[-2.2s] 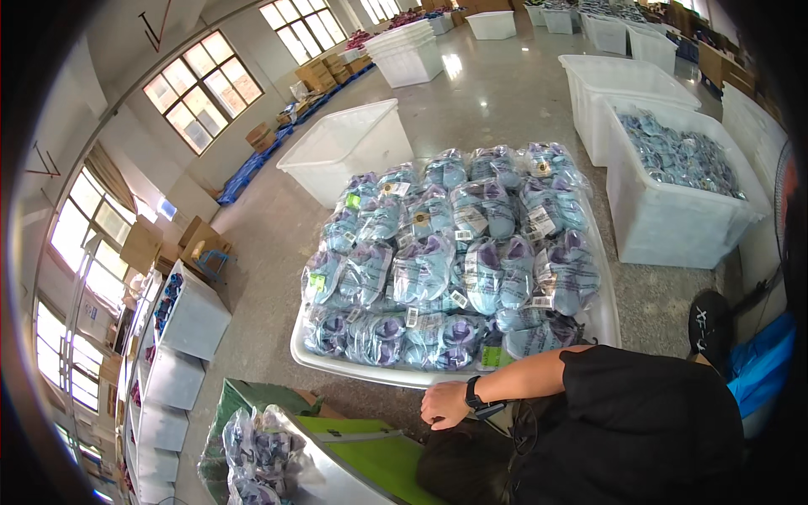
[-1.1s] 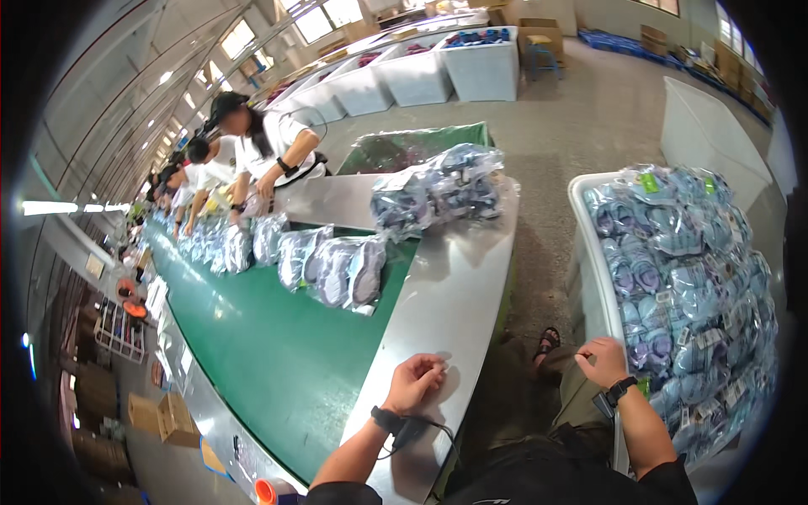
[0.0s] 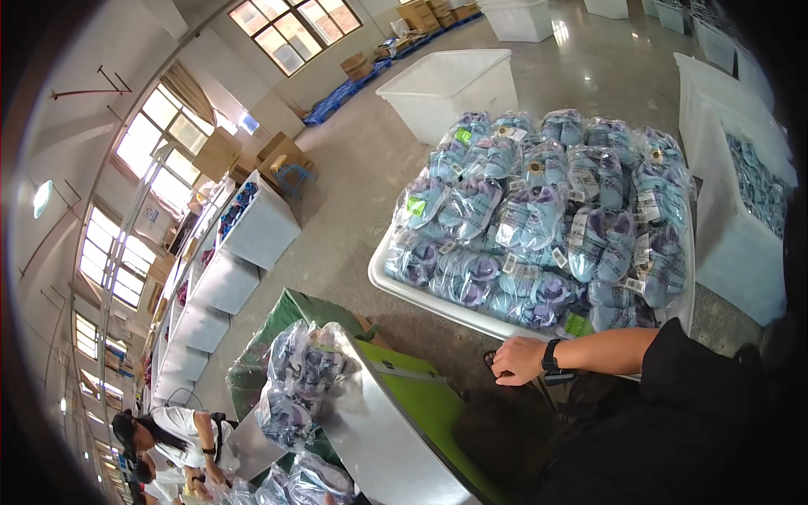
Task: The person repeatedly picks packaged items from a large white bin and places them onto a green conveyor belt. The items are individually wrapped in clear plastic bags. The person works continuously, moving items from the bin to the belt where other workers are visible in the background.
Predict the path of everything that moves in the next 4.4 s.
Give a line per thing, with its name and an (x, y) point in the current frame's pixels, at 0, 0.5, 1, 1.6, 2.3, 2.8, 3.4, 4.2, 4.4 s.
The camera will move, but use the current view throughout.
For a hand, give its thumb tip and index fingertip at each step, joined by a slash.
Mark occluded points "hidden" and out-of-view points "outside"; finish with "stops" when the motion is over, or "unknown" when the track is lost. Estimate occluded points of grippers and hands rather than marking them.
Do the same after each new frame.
bagged pair of blue shoes with green tag: (318, 480) (333, 502) (395, 491) (441, 484) (469, 474) (443, 400) (407, 255) (400, 254) (399, 254)
left hand: (329, 494)/(337, 496) outside outside outside/(406, 492) outside/(421, 500) outside/(409, 500) outside/(417, 504) stops
right hand: (501, 382)/(506, 375) (504, 379)/(509, 373) (504, 373)/(509, 368) (412, 434)/(424, 430) (434, 478)/(446, 461) (434, 364)/(449, 364) (412, 278)/(415, 286) (397, 274)/(398, 286) (399, 276)/(403, 289)

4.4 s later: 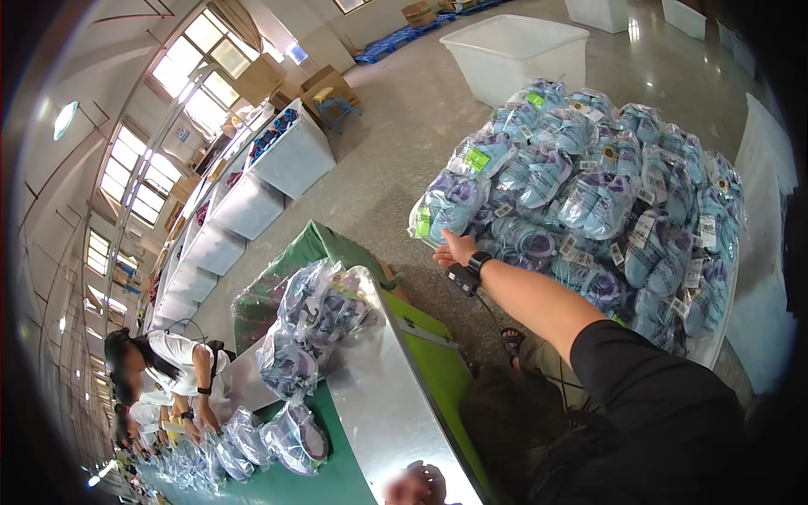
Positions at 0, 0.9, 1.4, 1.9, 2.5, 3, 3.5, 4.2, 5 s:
bagged pair of blue shoes with white label: (297, 437) (300, 435) (311, 446) (362, 460) (365, 452) (460, 484) (488, 489) (499, 237) (498, 242)
left hand: (410, 484)/(406, 481) (307, 444)/(284, 446) (335, 463)/(316, 468) (356, 486)/(348, 482) (360, 471)/(333, 454) (409, 484)/(406, 469) (406, 487)/(407, 476) (405, 485)/(409, 479) (371, 468)/(368, 462)
right hand: (442, 230)/(442, 245) (553, 334)/(548, 332) (547, 341)/(545, 340) (544, 345)/(542, 341) (539, 352)/(538, 349) (442, 410)/(449, 416) (462, 442)/(475, 439) (505, 261)/(505, 271) (544, 330)/(544, 328)

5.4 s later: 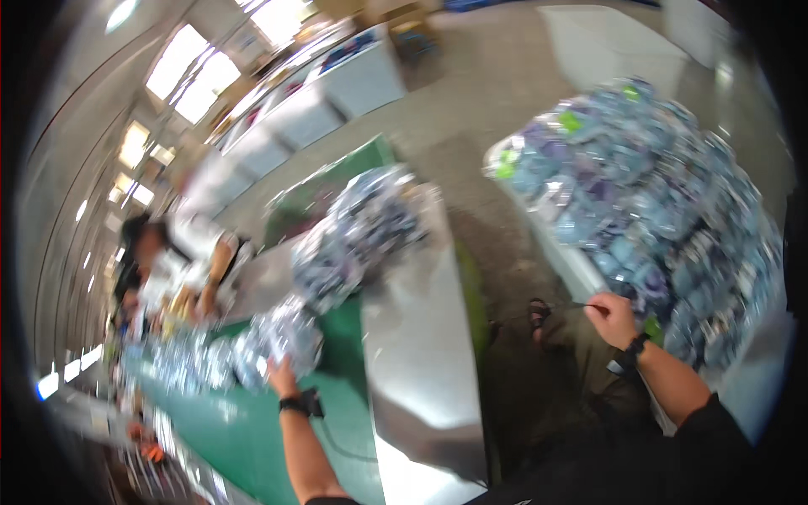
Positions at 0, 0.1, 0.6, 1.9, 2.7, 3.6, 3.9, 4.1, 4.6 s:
bagged pair of blue shoes with green tag: (288, 337) (288, 341) (307, 338) (488, 400) (523, 400) (635, 275) (621, 255) (621, 252) (608, 253)
left hand: (284, 355)/(269, 353) (278, 351)/(267, 353) (305, 357)/(301, 363) (453, 409)/(426, 385) (466, 420)/(448, 387) (467, 414)/(460, 400) stops
right hand: (590, 309)/(592, 305) (588, 311)/(590, 308) (580, 313)/(584, 310) (503, 387)/(490, 360) (529, 380)/(510, 372) (633, 244)/(614, 223) (627, 221)/(627, 205) (642, 240)/(651, 216) (632, 226)/(639, 211)

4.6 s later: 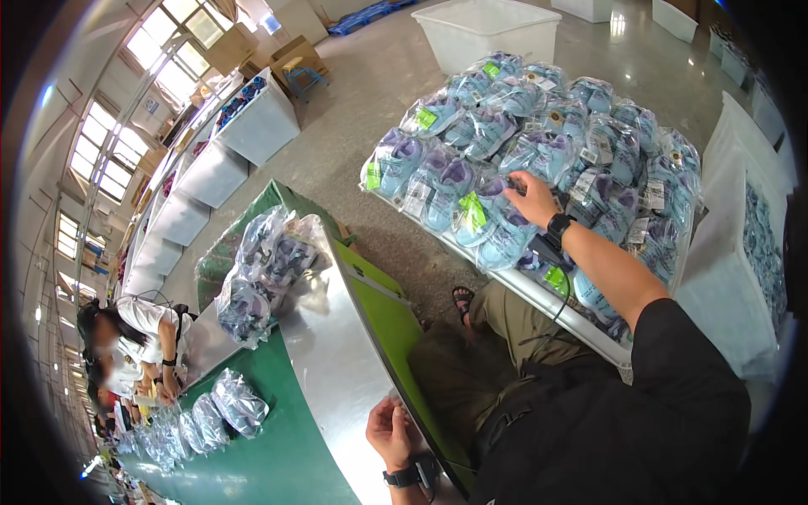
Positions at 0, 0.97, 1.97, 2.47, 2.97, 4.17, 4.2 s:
bagged pair of blue shoes with green tag and round badge: (240, 403) (240, 403) (254, 393) (320, 413) (422, 358) (563, 250) (563, 250)
left hand: (397, 408)/(389, 399) (299, 416)/(292, 411) (281, 418)/(262, 419) (317, 432)/(295, 424) (390, 399)/(366, 383) (429, 412)/(428, 397) (427, 413)/(426, 398)
right hand: (506, 191)/(512, 176) (504, 318)/(501, 311) (507, 320)/(506, 315) (498, 319)/(497, 314) (432, 426)/(407, 394) (570, 250)/(577, 216) (570, 249)/(575, 215)

